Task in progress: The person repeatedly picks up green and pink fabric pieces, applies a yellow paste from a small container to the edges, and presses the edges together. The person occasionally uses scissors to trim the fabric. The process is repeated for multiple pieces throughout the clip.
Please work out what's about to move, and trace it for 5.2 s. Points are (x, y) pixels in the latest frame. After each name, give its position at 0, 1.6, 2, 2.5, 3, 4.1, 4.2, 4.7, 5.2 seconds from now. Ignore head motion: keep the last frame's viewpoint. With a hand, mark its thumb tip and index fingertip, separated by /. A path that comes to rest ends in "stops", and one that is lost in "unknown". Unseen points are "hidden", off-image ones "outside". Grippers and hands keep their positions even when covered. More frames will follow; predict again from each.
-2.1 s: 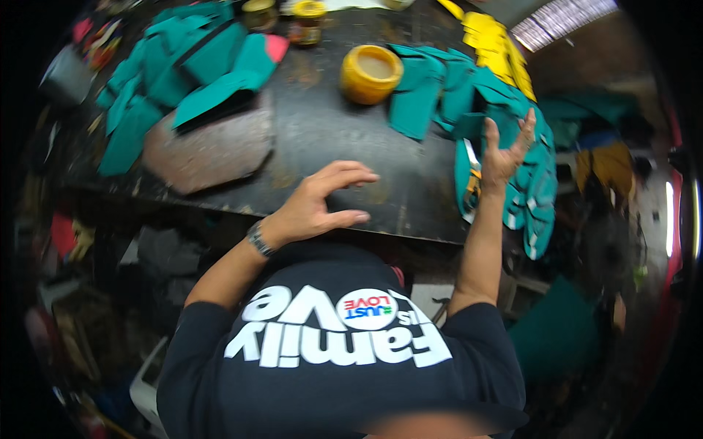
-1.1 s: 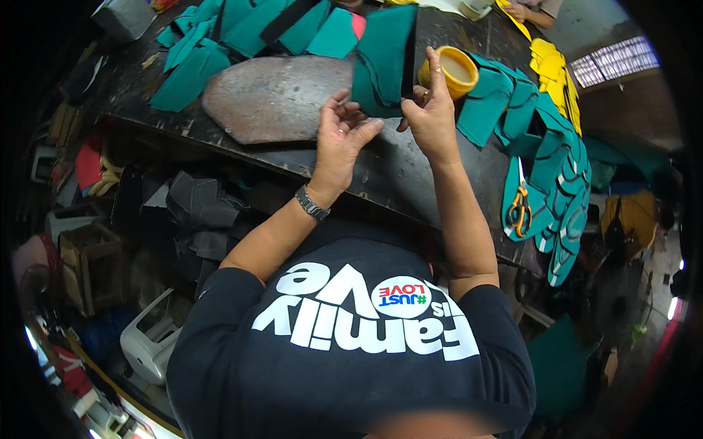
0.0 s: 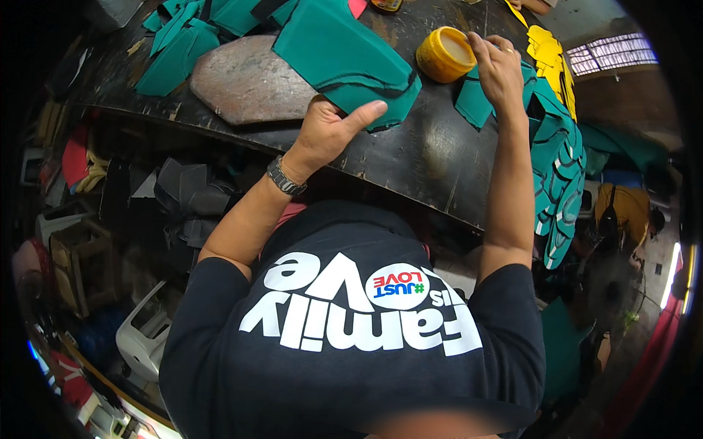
green fabric shoe upper with black trim: (349, 64) (392, 79) (412, 94) (407, 95) (403, 98) (408, 106) (408, 104) (410, 106) (399, 105)
left hand: (382, 107)/(385, 104) (410, 84)/(432, 78) (403, 85)/(433, 87) (398, 87)/(426, 90) (391, 88)/(416, 90) (426, 116)/(428, 97) (427, 120)/(430, 100) (425, 133)/(431, 111) (428, 129)/(424, 73)
right hand: (469, 42)/(466, 33) (444, 145)/(433, 127) (467, 126)/(461, 92) (422, 145)/(443, 98) (449, 143)/(443, 94) (465, 129)/(475, 86) (464, 127)/(474, 83) (467, 121)/(500, 84) (447, 144)/(499, 92)

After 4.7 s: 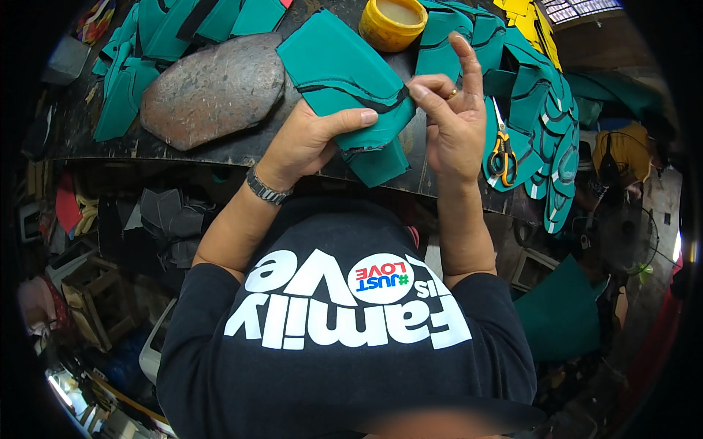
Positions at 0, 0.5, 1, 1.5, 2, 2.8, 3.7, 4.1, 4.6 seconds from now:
green fabric shoe upper with black trim: (351, 88) (341, 89) (340, 89) (338, 93) (341, 95) (346, 106) (351, 111) (349, 111) (348, 94)
left hand: (368, 115)/(373, 88) (366, 112)/(358, 48) (368, 124)/(359, 53) (359, 116)/(350, 53) (360, 114)/(349, 56) (329, 104)/(347, 73) (361, 133)/(363, 101) (359, 132)/(362, 99) (375, 121)/(371, 89)
right hand: (416, 91)/(451, 41) (395, 123)/(450, 49) (403, 91)/(429, 41) (437, 99)/(460, 65) (411, 113)/(395, 88) (376, 129)/(407, 66) (418, 131)/(410, 99) (404, 125)/(396, 101) (402, 132)/(382, 96)

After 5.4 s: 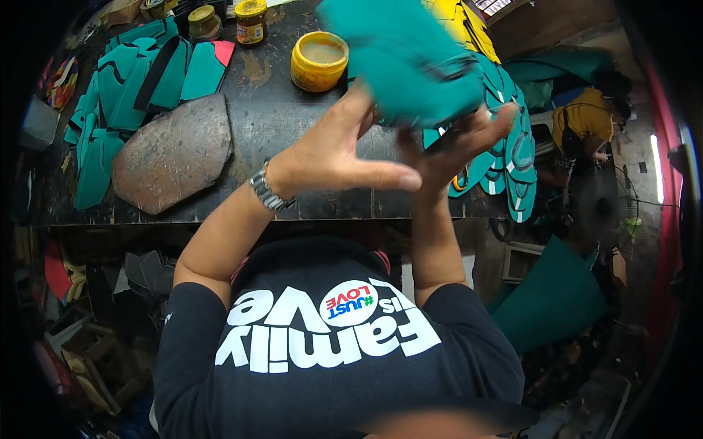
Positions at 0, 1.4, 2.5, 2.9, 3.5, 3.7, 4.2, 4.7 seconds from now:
green fabric shoe upper with black trim: (406, 60) (366, 94) stops
green and pink fabric shoe upper: (207, 68) (210, 59) (252, 148) (234, 136) (244, 137) (245, 134) (237, 141) (261, 132)
left hand: (410, 188)/(414, 76) (217, 73)/(196, 63) (204, 143)/(243, 116) (256, 126)/(276, 113) (266, 128)/(281, 113) (265, 126)/(279, 115) (236, 136)/(259, 119) (246, 128)/(269, 116)
right hand: (398, 124)/(492, 98) (315, 27)/(330, 20) (332, 145)/(322, 71) (332, 128)/(319, 87) (342, 139)/(301, 129) (335, 158)/(294, 161) (311, 56)/(317, 49) (323, 83)/(335, 72)

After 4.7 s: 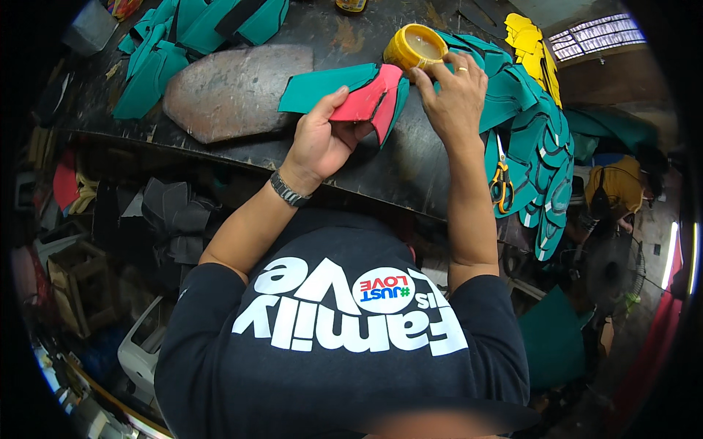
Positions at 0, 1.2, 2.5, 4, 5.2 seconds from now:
green and pink fabric shoe upper: (357, 95) (357, 100) (371, 119) (368, 116) (369, 137)
left hand: (335, 87)/(361, 84) (336, 91)/(362, 90) (397, 156)/(394, 82) (338, 82)/(375, 82) (369, 158)/(378, 116)
right hand: (417, 72)/(429, 67) (392, 177)/(380, 125) (429, 126)/(442, 72) (420, 163)/(449, 83) (426, 158)/(417, 140)

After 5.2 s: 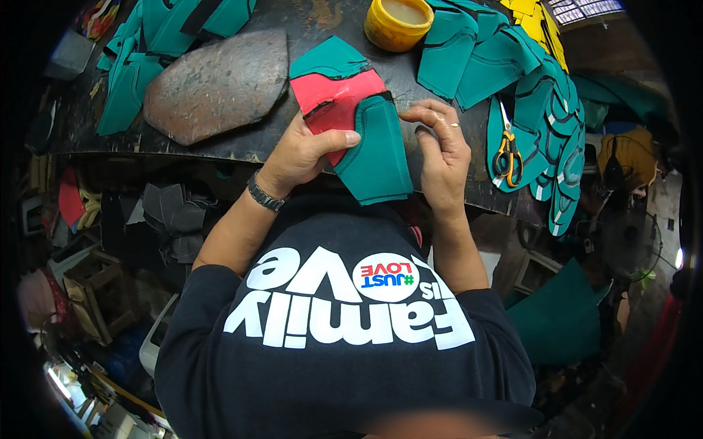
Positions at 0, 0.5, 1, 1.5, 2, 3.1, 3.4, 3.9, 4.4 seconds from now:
green and pink fabric shoe upper: (351, 115) (352, 115) (347, 96) (499, 36) (467, 42) stops
green fabric shoe upper with black trim: (213, 16) (213, 16) (213, 16) (213, 16) (213, 16) (266, 43) (286, 105) (321, 100) (313, 79)
left hand: (353, 138)/(360, 92) (357, 135)/(361, 88) (359, 115)/(352, 74) (439, 141)/(446, 43) (390, 172)/(411, 137) (243, 61)/(238, 35) (253, 110)/(266, 73) (257, 100)/(327, 71) (355, 98)/(361, 81)
right hand: (420, 133)/(406, 114) (416, 128)/(394, 98) (398, 146)/(458, 76) (459, 89)/(556, 87) (441, 86)/(507, 63) (417, 49)/(411, 25) (415, 79)/(407, 13) (396, 96)/(396, 23) (416, 85)/(411, 45)

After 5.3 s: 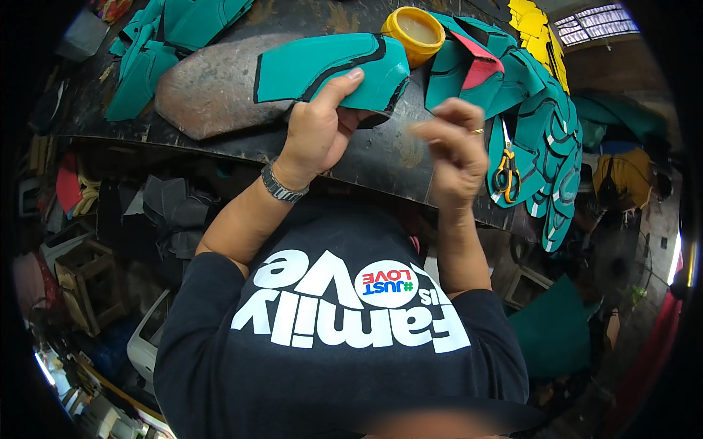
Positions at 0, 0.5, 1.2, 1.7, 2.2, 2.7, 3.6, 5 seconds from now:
green fabric shoe upper with black trim: (335, 71) (368, 89) (372, 93) (372, 92) (366, 98) (363, 100) (357, 93) (376, 106)
left hand: (352, 73)/(372, 62) (350, 81)/(381, 75) (351, 86)/(380, 82) (350, 83)/(375, 78) (382, 115)/(384, 89) (386, 127)/(390, 99) (385, 124)/(378, 49) (367, 129)/(382, 89)
right hand: (431, 144)/(422, 117) (417, 112)/(415, 85) (371, 152)/(379, 105) (373, 176)/(372, 118) (419, 136)/(440, 62) (427, 121)/(436, 52) (450, 126)/(444, 98) (403, 134)/(446, 71)

